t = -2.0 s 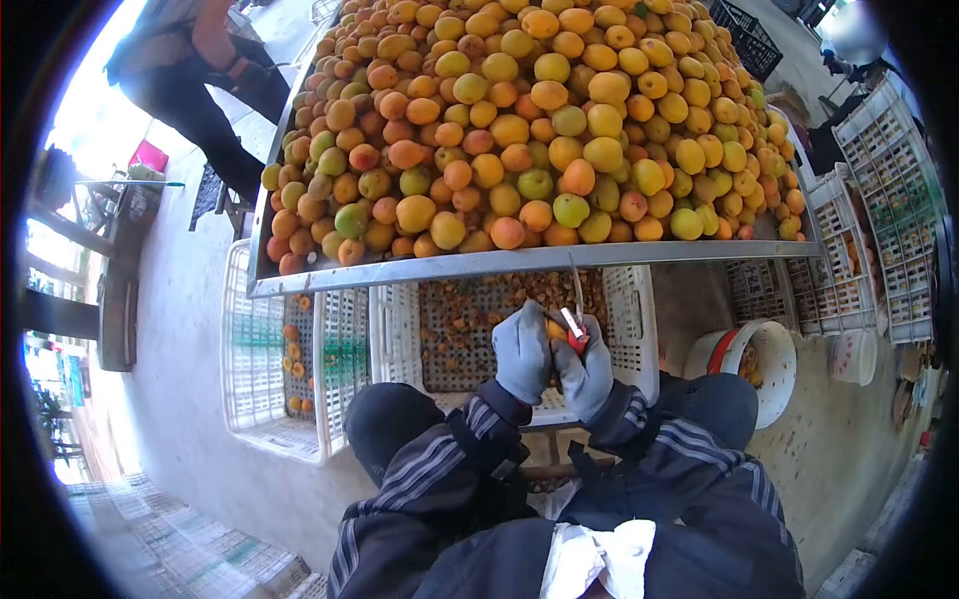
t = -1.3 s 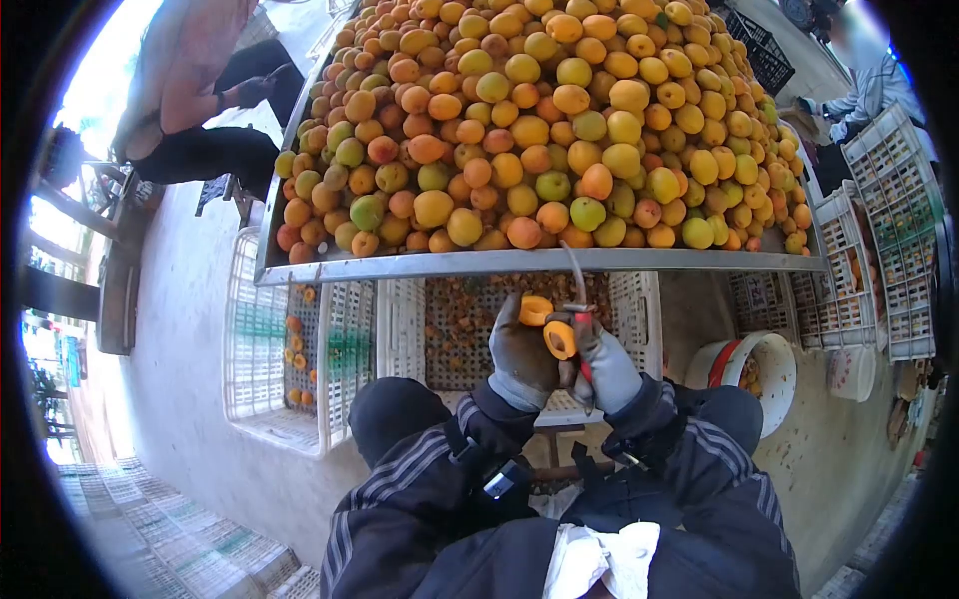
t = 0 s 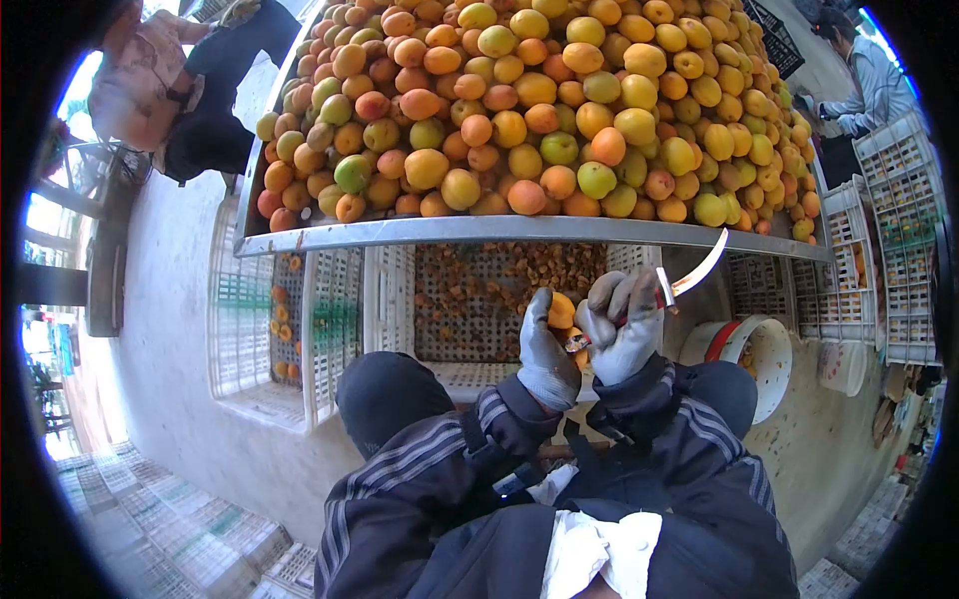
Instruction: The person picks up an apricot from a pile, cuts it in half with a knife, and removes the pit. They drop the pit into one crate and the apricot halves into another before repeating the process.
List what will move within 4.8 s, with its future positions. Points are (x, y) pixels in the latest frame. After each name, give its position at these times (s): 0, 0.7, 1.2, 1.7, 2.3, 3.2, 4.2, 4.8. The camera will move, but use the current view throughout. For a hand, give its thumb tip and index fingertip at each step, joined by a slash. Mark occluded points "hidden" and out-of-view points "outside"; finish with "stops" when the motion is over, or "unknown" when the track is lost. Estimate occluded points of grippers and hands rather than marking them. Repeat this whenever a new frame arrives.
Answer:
red-handled curved knife: (670, 291) (579, 293) (601, 153) (580, 267) (558, 320) (569, 322) (568, 327) (572, 336)
orange apricot: (566, 325) (537, 306) hidden hidden hidden hidden hidden hidden
yellow-green apricot: (596, 180) (596, 180) (592, 179) (530, 275) (540, 292) (555, 284) (554, 289) (550, 295)
left hand: (542, 292)/(566, 295) (492, 276)/(519, 284) (300, 282)/(324, 255) (499, 262)/(534, 248) (499, 267)/(546, 272) (536, 267)/(555, 254) (523, 276)/(559, 273) (510, 289)/(540, 279)
right hand: (662, 276)/(626, 311) (574, 318)/(584, 293) (590, 191)/(617, 160) (560, 300)/(573, 277) (544, 343)/(549, 315) (551, 341)/(551, 346) (552, 350)/(547, 343) (555, 350)/(542, 333)

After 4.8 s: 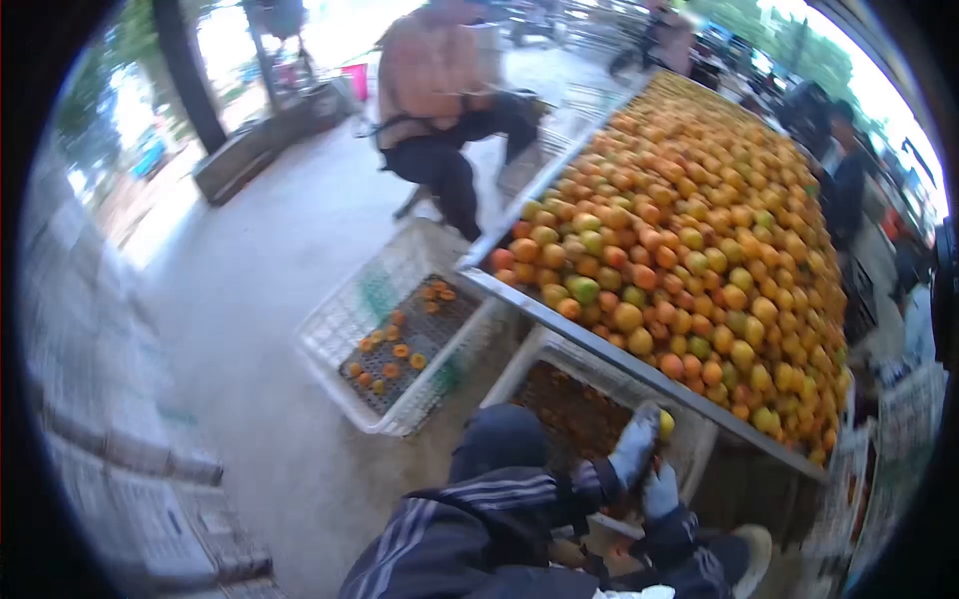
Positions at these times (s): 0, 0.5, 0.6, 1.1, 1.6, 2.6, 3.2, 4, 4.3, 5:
red-handled curved knife: (658, 458) (673, 450) (665, 451) (695, 430) (687, 439) (692, 435) (705, 455) (723, 457) (764, 455) (684, 435)
yellow-green apricot: (664, 424) (681, 418) (677, 411) (681, 431) (671, 448) (659, 437) (655, 432) (680, 425) (682, 442) (672, 439)
left hand: (653, 406)/(665, 411) (680, 405)/(686, 403) (672, 401)/(682, 410) (665, 413)/(678, 428) (670, 428)/(663, 448) (646, 409)/(666, 420) (652, 413)/(662, 407) (681, 431)/(684, 404) (674, 412)/(694, 418) (675, 427)/(679, 421)
right hand: (644, 462)/(638, 450) (663, 454)/(647, 460) (654, 455)/(645, 456) (685, 440)/(687, 427) (671, 451)/(670, 443) (666, 455)/(666, 439) (673, 461)/(680, 446) (691, 452)/(699, 445) (759, 444)/(742, 440) (680, 446)/(685, 430)

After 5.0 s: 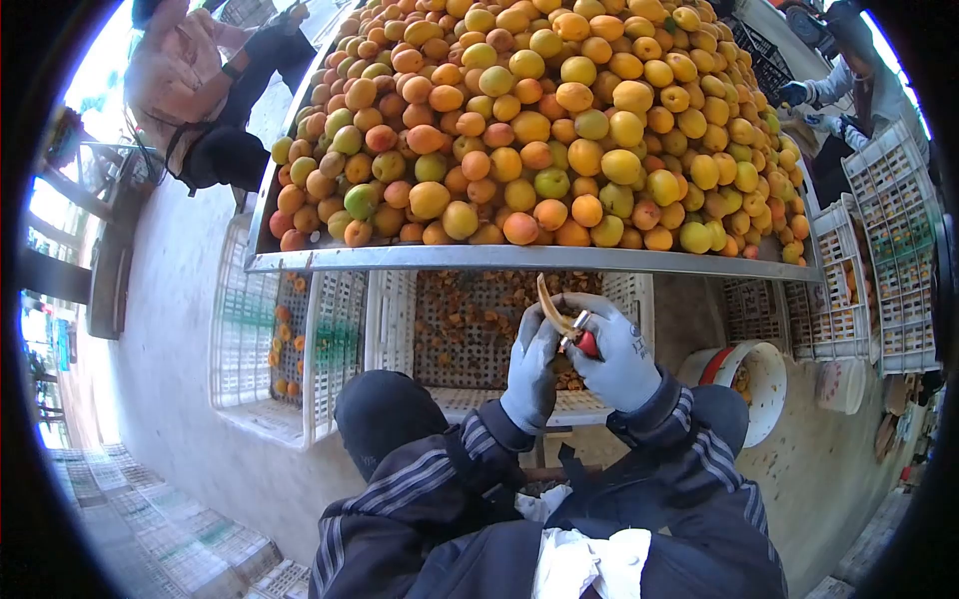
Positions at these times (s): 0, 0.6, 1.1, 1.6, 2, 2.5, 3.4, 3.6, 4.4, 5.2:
red-handled curved knife: (572, 328) (682, 353) (654, 368) (660, 323) (661, 313) (619, 323) (598, 294) (716, 286) (702, 296) (561, 336)
yellow-green apricot: (559, 338) (571, 361) (571, 389) (571, 374) (551, 345) (507, 333) hidden hidden hidden hidden
red-blushed orange apricot: (646, 214) (646, 214) (646, 214) (646, 214) (646, 214) (646, 214) (569, 299) (558, 314) (595, 354) (540, 302)
left hand: (553, 324)/(563, 303) (573, 338)/(579, 323) (568, 343)/(594, 345) (569, 340)/(591, 344) (538, 318)/(557, 311) (482, 310)/(498, 298) (541, 276)/(585, 286) (539, 289)/(582, 296) (581, 321)/(609, 327) (495, 276)/(548, 279)
right hand: (574, 346)/(572, 320) (655, 349)/(624, 361) (621, 377)/(601, 388) (663, 311)/(626, 346) (642, 311)/(618, 317) (589, 333)/(599, 312) (586, 315)/(600, 284) (686, 267)/(659, 279) (708, 283)/(663, 317) (541, 360)/(551, 342)

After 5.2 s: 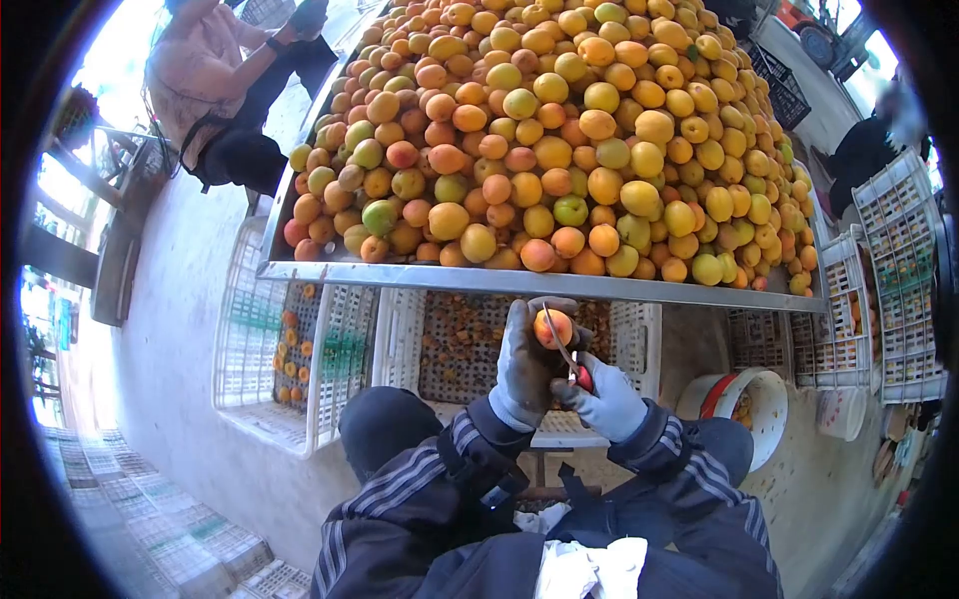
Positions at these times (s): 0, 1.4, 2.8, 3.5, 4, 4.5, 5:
red-handled curved knife: (572, 364) (576, 369) (573, 376) (587, 357) (592, 360) (601, 335) (610, 346)
red-blushed orange apricot: (553, 328) (568, 332) (565, 334) (574, 361) (575, 363) (581, 354) (580, 370)
left hand: (513, 304)/(564, 308) (551, 315)/(574, 309) (547, 317)/(572, 318) (559, 339)/(583, 346) (561, 341)/(573, 358) (576, 344)/(574, 356) (570, 340)/(566, 358)
right hand: (553, 387)/(562, 369) (562, 386)/(558, 400) (560, 393)/(557, 409) (570, 378)/(583, 332) (570, 386)/(576, 350) (595, 353)/(586, 344) (593, 368)/(585, 360)

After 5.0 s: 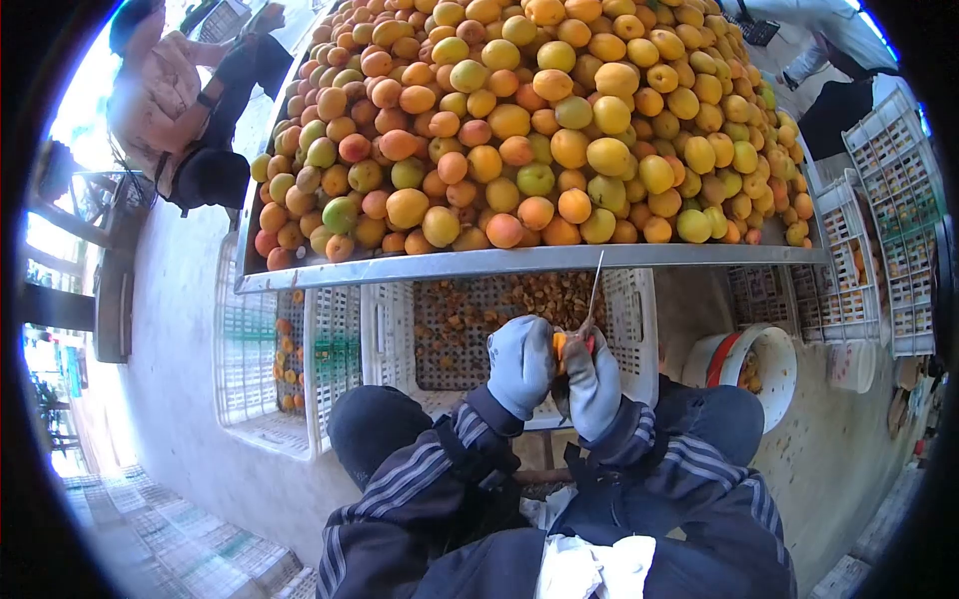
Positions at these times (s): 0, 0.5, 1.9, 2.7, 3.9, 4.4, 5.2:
red-handled curved knife: (590, 320) (575, 312) (642, 344) (653, 375) (636, 348) (553, 357) (597, 202)
red-blushed orange apricot: (562, 349) (542, 346) (570, 403) (559, 380) (571, 411) (522, 343) hidden
left hand: (544, 319)/(546, 337) (492, 302)/(543, 312) (579, 340)/(608, 346) (572, 356)/(586, 340) (594, 370)/(609, 368) (486, 309)/(523, 308) (242, 333)/(250, 308)
right hand: (573, 347)/(566, 338) (578, 325)/(549, 331) (599, 357)/(593, 379) (596, 391)/(593, 396) (617, 347)/(595, 381) (529, 373)/(533, 335) (588, 241)/(615, 209)

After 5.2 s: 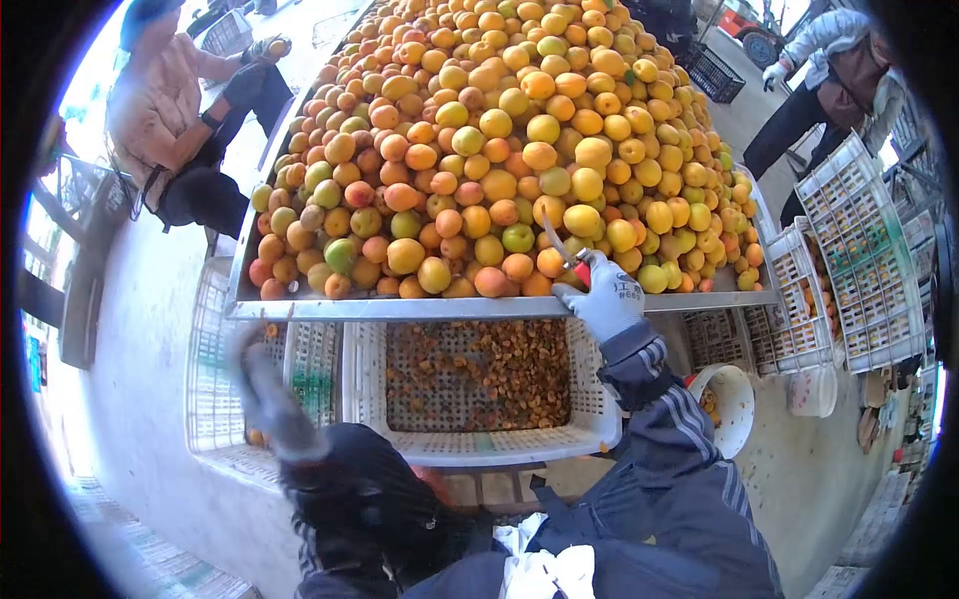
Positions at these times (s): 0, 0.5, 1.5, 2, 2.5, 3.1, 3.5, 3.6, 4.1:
red-handled curved knife: (571, 259) (595, 272) (525, 365) (526, 376) (521, 370) (525, 368) (523, 382) (530, 383) (526, 397)
yellow apricot: (569, 280) (567, 288) (497, 336) (503, 346) (503, 332) (514, 336) (512, 345) stops
left hand: (257, 352)/(263, 330) (521, 322)/(540, 316) (460, 324)/(504, 304) (469, 328)/(510, 318) (485, 319)/(512, 308) (492, 325)/(518, 315) (473, 328)/(517, 327) (466, 330)/(517, 328) (484, 333)/(530, 332)
right hand: (563, 292)/(586, 265) (575, 304)/(580, 273) (532, 384)/(525, 390) (532, 388)/(517, 392) (526, 381)/(511, 381) (525, 382)/(512, 381) (523, 395)/(516, 391) (524, 398)/(516, 394) (523, 413)/(518, 387)

